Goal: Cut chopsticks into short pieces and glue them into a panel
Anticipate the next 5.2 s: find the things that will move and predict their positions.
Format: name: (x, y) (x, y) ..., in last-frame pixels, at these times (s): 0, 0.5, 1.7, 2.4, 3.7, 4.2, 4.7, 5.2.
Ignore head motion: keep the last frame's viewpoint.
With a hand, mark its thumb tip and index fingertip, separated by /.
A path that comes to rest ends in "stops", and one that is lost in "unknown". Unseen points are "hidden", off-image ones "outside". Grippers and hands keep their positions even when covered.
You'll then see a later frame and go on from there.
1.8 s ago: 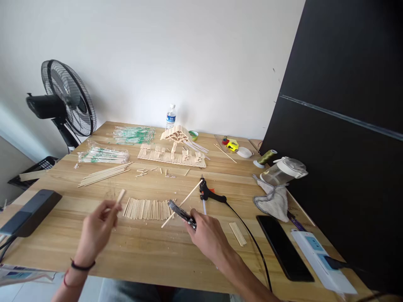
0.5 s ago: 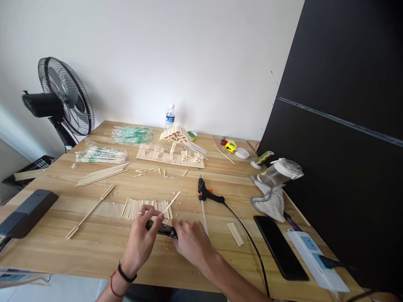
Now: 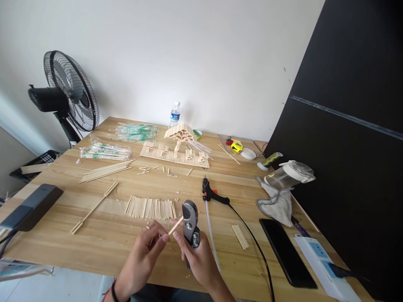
grey hand cutter: (191, 225) (209, 227) (210, 229) (199, 213) (189, 233) (181, 236) (178, 217) (180, 222)
wooden measuring stick with thick ends: (94, 207) (94, 207) (103, 199) (162, 247) (170, 239) (165, 242) (153, 227) (87, 210)
wooden chopstick: (176, 226) (191, 236) (192, 238) (180, 223) (189, 224) (184, 227) (173, 209) (172, 218)
left hand: (170, 233)/(168, 249) (123, 192)/(124, 188) (114, 193)/(107, 196) (170, 242)/(173, 251) (170, 236)/(168, 250) (163, 241)/(164, 251) (152, 224)/(150, 236) (122, 189)/(121, 189)
right hand: (175, 229)/(170, 230) (191, 230)/(191, 239) (193, 233)/(192, 241) (180, 216)/(178, 219) (197, 235)/(187, 223) (196, 231)/(182, 222) (182, 222)/(182, 225) (187, 228)/(187, 227)

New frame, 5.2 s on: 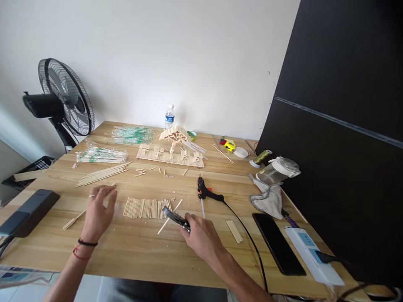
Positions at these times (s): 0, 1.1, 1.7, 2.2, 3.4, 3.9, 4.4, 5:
grey hand cutter: (178, 220) (165, 229) (177, 216) (206, 222) (195, 206) (174, 193) (193, 203) (200, 215)
wooden measuring stick with thick ends: (86, 210) (93, 205) (93, 205) (93, 205) (93, 205) (94, 201) (100, 198) (86, 181)
wooden chopstick: (170, 216) (163, 210) (165, 227) (188, 236) (186, 222) (173, 209) hidden hidden
left hand: (120, 190)/(119, 190) (161, 210)/(163, 220) (167, 230)/(166, 244) (117, 197)/(117, 188) (127, 202)/(129, 200) (100, 198)/(101, 195) (102, 198)/(100, 201) (97, 181)/(99, 182)
right hand: (185, 225)/(184, 225) (175, 236)/(173, 229) (162, 225)/(161, 233) (190, 225)/(189, 231) (185, 213)/(189, 220) (173, 204)/(182, 208) (184, 209)/(188, 222) (189, 219)/(190, 233)

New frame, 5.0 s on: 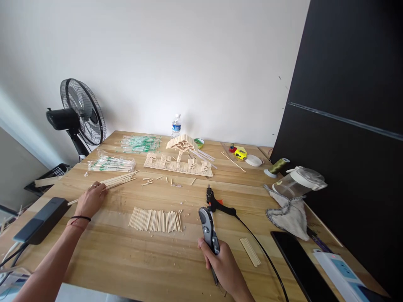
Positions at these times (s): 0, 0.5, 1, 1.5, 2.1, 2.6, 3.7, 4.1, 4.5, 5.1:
grey hand cutter: (209, 232) (207, 231) (202, 230) (200, 221) (208, 216) (211, 218) (190, 240) (185, 251) (184, 251) (178, 222)
wooden measuring stick with thick ends: (94, 191) (102, 188) (151, 225) (156, 252) (165, 264) (166, 260) (162, 253) (163, 264) (165, 265) (153, 235)
wooden chopstick: hidden (118, 184) (171, 208) (177, 246) (186, 238) (189, 233) (194, 220) (199, 230) (199, 228) (181, 204)
left hand: (104, 190)/(107, 192) (110, 189)/(106, 192) (154, 223)/(151, 232) (162, 251)/(168, 257) (168, 261)/(175, 275) (172, 255)/(170, 278) (171, 248)/(168, 274) (170, 256)/(168, 279) (171, 255)/(170, 275) (154, 232)/(155, 239)
right hand: (197, 235)/(198, 251) (195, 235)/(199, 250) (183, 234)/(179, 230) (183, 225)/(184, 234) (190, 220)/(191, 229) (191, 222)/(191, 231) (202, 245)/(189, 233) (204, 243)/(188, 236) (201, 246)/(187, 236) (185, 231)/(185, 227)

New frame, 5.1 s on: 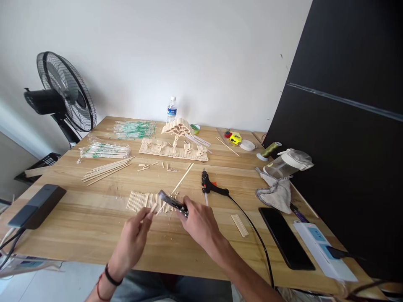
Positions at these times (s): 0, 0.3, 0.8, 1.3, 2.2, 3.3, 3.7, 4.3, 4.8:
grey hand cutter: (174, 203) (178, 206) (169, 216) (168, 220) (209, 211) (209, 222) (207, 219) (194, 203) (190, 209)
wooden measuring stick with thick ends: (150, 213) (110, 193) (100, 205) (100, 205) (100, 205) (100, 205) (107, 192) (156, 233) (160, 236)
wooden chopstick: (177, 186) (177, 193) (170, 190) (173, 193) (188, 215) (191, 229) (190, 227) (176, 219) (175, 221)
left hand: (151, 212)/(152, 219) (116, 186)/(114, 191) (167, 202)/(171, 209) (165, 203)/(167, 212) (147, 222)/(152, 223) (118, 199)/(120, 194) (114, 193)/(109, 196) (169, 235)/(167, 246) (167, 237)/(170, 252)
right hand: (181, 210)/(181, 207) (185, 212)/(187, 209) (179, 222)/(176, 215) (178, 224)/(175, 219) (187, 213)/(187, 218) (191, 224)/(192, 229) (190, 221)/(190, 227) (176, 212)/(178, 217) (173, 218)/(174, 217)

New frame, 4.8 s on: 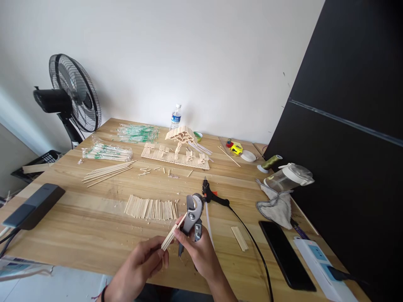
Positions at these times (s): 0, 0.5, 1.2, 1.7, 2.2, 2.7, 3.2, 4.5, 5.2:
grey hand cutter: (192, 218) (190, 220) (176, 232) (182, 214) (172, 223) (167, 226) (182, 226) (208, 223) (183, 196)
wooden measuring stick with thick ends: (164, 246) (163, 235) (158, 244) (124, 205) (96, 207) stops
wooden chopstick: (176, 229) (174, 224) (181, 223) (175, 211) (166, 220) (165, 211) (154, 216) (189, 235) (181, 212)
left hand: (168, 246)/(169, 262) (167, 234)/(164, 253) (164, 240)/(157, 260) (129, 206)/(127, 214) (145, 205)/(151, 202) (166, 211)/(169, 218) (154, 218)/(154, 231) (124, 201)/(128, 194) (125, 210)/(134, 192)
right hand: (175, 226)/(175, 225) (181, 223)/(177, 226) (190, 232)/(181, 227) (188, 220)/(187, 220) (181, 231)/(179, 227) (177, 233)/(174, 226) (172, 229)/(172, 231) (192, 229)/(190, 234) (181, 208)/(184, 214)

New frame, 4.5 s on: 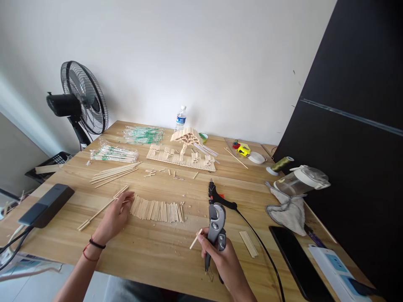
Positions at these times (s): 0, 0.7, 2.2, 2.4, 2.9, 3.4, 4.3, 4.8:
grey hand cutter: (215, 227) (189, 199) (212, 226) (211, 228) (195, 223) (206, 231) (215, 224) (212, 228)
wooden measuring stick with thick ends: (103, 208) (103, 208) (103, 208) (103, 208) (103, 208) (110, 202) (168, 258) (176, 258)
wooden chopstick: (196, 239) (187, 215) (183, 213) stops
wooden chopstick: hidden hidden (117, 177) (121, 176) (176, 213) (184, 244) (191, 238) (198, 230)
left hand: (131, 202)/(134, 195) (132, 212)/(140, 194) (104, 184)/(105, 178) (106, 184)/(110, 181) (153, 222)/(156, 225) (124, 195)/(123, 189) (181, 260)/(181, 261) (183, 257)/(191, 258)
right hand: (199, 233)/(197, 237) (187, 211)/(190, 217) (199, 230)/(207, 250) (197, 231)/(205, 253) (180, 226)/(175, 220) (187, 237)/(184, 241) (194, 228)/(194, 232) (192, 233)/(191, 238)

